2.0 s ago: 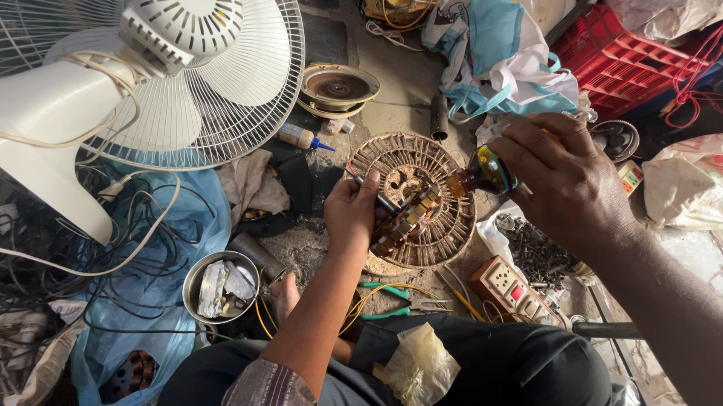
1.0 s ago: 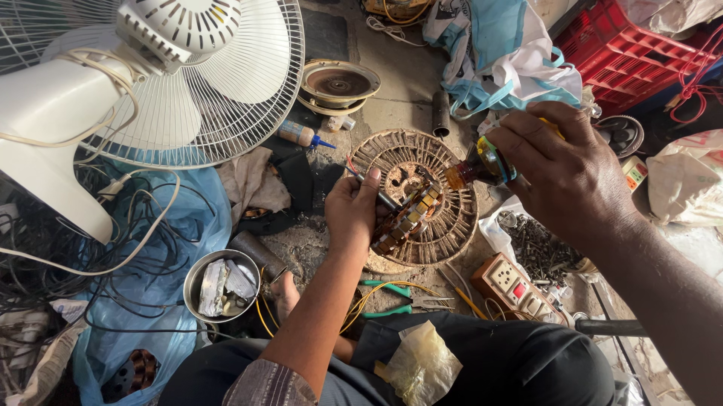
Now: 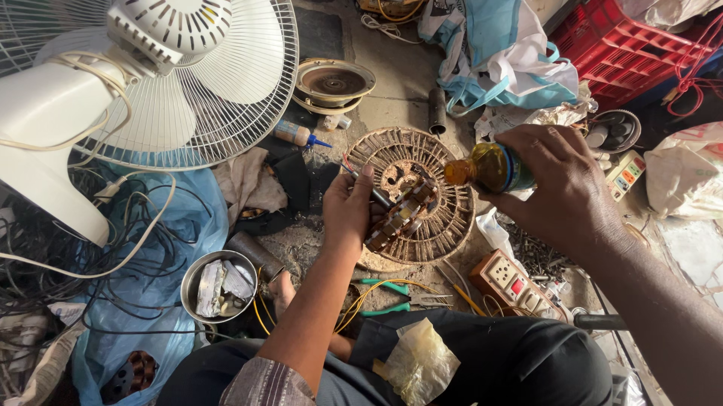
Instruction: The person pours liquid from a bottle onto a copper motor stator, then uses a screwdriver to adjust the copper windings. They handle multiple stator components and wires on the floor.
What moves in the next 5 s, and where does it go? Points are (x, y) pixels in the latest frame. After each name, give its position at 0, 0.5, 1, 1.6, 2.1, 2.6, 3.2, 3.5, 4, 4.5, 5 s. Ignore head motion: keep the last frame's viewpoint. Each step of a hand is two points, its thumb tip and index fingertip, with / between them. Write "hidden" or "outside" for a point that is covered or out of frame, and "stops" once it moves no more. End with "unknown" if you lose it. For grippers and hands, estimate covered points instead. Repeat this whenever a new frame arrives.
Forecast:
left hand: (366, 167)/(368, 184) (360, 170)/(365, 185) (360, 169)/(368, 182) (359, 171)/(368, 183) (360, 171)/(369, 182) (361, 171)/(372, 178) (363, 169)/(374, 177) (355, 171)/(372, 176) stops
right hand: (481, 195)/(501, 141) (491, 195)/(509, 140) (503, 183)/(522, 127) (501, 183)/(493, 141) (498, 178)/(493, 138) (510, 172)/(504, 133) (510, 173)/(502, 135) (517, 172)/(509, 128) (514, 161)/(507, 122) (517, 165)/(507, 124) (511, 165)/(502, 125)

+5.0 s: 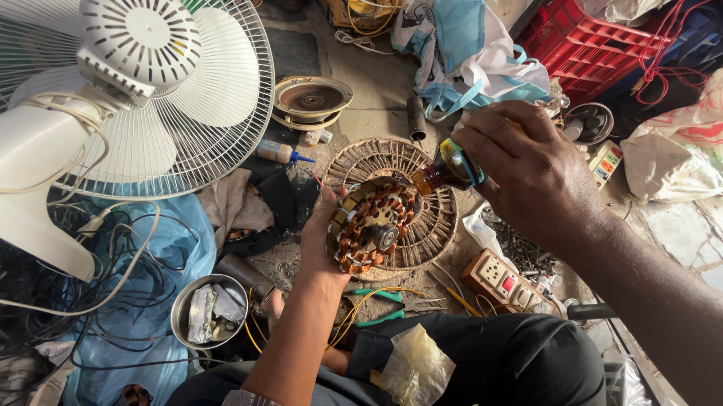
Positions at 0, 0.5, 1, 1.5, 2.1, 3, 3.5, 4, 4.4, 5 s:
copper-wound stator with brass-coloured core: (374, 226) (371, 222) (370, 222) (369, 224) (364, 219) (358, 215) (356, 214) (356, 213) (356, 213) (348, 221)
plastic varnish bottle with blue label: (460, 165) (452, 167) (451, 166) (450, 167) (438, 184) (430, 194) (428, 192) (428, 190) (430, 191) (443, 205)
left hand: (322, 191)/(342, 193) (320, 192)/(342, 192) (319, 193)/(342, 191) (318, 194)/(344, 190) (311, 194)/(344, 186) (317, 197)/(342, 180) (314, 197)/(341, 180) (312, 198)/(341, 180) (311, 199)/(339, 182) (295, 188)/(318, 191)
right hand: (472, 169)/(457, 133) (468, 172)/(449, 136) (466, 173)/(447, 135) (466, 172)/(446, 138) (460, 192)/(434, 154) (437, 199)/(426, 169) (445, 203)/(424, 165) (439, 192)/(425, 163) (439, 205)/(431, 165) (428, 221)/(454, 194)

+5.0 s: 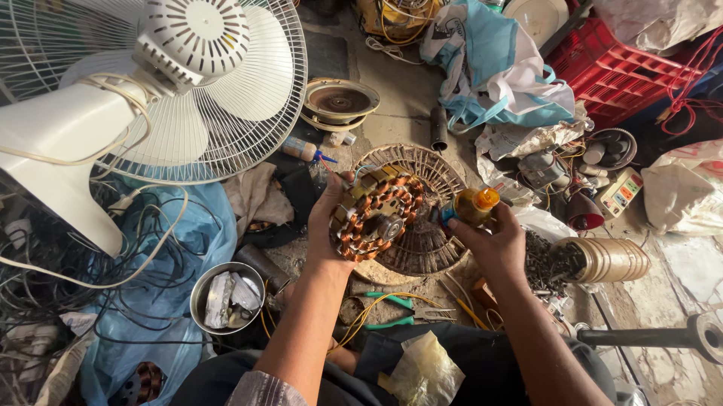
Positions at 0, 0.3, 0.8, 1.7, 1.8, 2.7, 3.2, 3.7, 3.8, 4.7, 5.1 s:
copper-wound stator with brass-coloured core: (375, 214) (379, 212) (382, 207) (426, 214) (422, 208) (444, 85) (424, 84) (419, 110) (416, 114) (416, 97) (412, 94)
plastic varnish bottle with blue label: (468, 209) (464, 213) (447, 207) stops
left hand: (327, 178)/(349, 182) (326, 176)/(347, 177) (330, 176)/(349, 176) (341, 179)/(358, 183) (334, 180)/(349, 183) (374, 68)/(374, 77) (355, 82)/(363, 82) (365, 109)/(367, 113) (363, 111)/(365, 116) stops
right hand: (451, 223)/(479, 199) (449, 229)/(472, 209) (456, 248)/(470, 231) (504, 295)/(488, 294) (537, 305)/(525, 305) (492, 316)/(504, 307) (485, 310)/(511, 289) (475, 235)/(503, 196) (456, 191)/(483, 149) (388, 136)/(413, 102) (373, 131)/(407, 109)

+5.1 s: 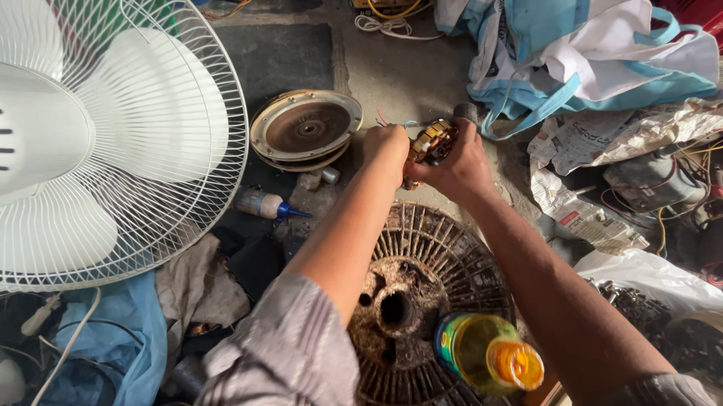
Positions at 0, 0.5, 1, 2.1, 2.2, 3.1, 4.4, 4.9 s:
copper-wound stator with brass-coloured core: (432, 144) (414, 159) (425, 106) stops
left hand: (397, 131)/(400, 136) (291, 181)/(304, 171) (357, 308)/(348, 299) (393, 152)/(442, 126) (396, 150)/(440, 127) (387, 166)/(452, 128) (404, 196)/(449, 128) (428, 156)/(436, 74)
right hand: (402, 169)/(458, 120) (402, 164)/(448, 129) (708, 336)/(714, 320) (431, 199)/(434, 173) (425, 198)/(431, 173) (612, 231)/(626, 199) outside outside

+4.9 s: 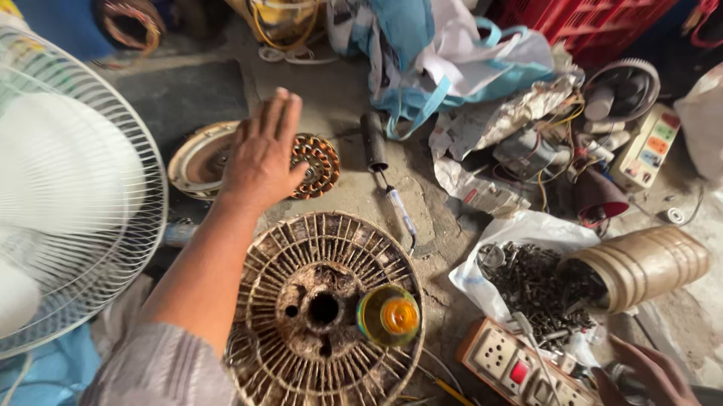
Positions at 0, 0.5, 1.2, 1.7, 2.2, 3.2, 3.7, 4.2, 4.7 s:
plastic varnish bottle with blue label: (389, 315) (389, 315) (389, 315) (389, 315) (389, 315) (378, 292) (374, 283) (370, 299) outside
crumpled yellowish plastic film: outside outside outside outside (335, 260) (403, 238) (382, 247) (385, 260) (467, 393)
small white bottle cap: hidden hidden hidden outside outside (511, 332) (391, 276) (384, 282) hidden
left hand: (307, 168)/(290, 93) outside outside outside (238, 405)/(199, 363) (390, 272)/(375, 251) (398, 297)/(366, 259) (396, 316)/(367, 275) outside
right hand: (599, 369)/(618, 346) (669, 397)/(675, 385) outside outside outside/(428, 373) (508, 356)/(497, 298) (388, 295)/(374, 248) (385, 302)/(374, 266) outside/(387, 393)

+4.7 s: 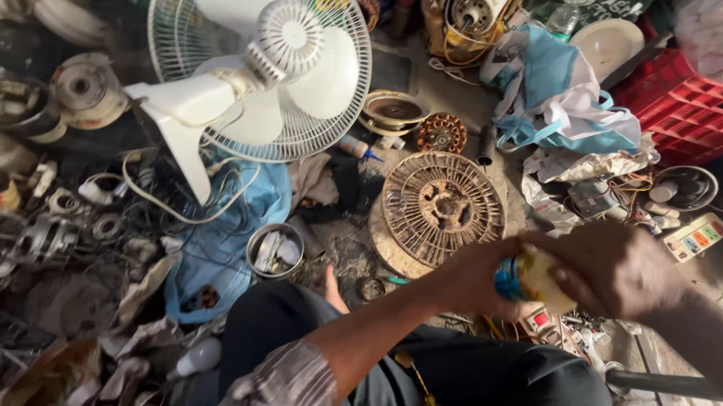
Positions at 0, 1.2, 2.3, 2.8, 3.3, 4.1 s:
plastic varnish bottle with blue label: (531, 279) (354, 151) (380, 162) stops
crumpled yellowish plastic film: (547, 279) (357, 146) (382, 155) stops
small white bottle cap: hidden (358, 131) (382, 151) stops
copper-wound stator with grey core: hidden hidden (316, 170) (316, 176) (334, 176) (447, 297)
left hand: (518, 313)/(528, 254) (367, 159)/(346, 147) (331, 197)/(319, 178) (327, 201)/(308, 189) (293, 172)/(319, 165) (389, 272)/(434, 264)
right hand: (556, 264)/(537, 227) (520, 294)/(540, 266) unknown

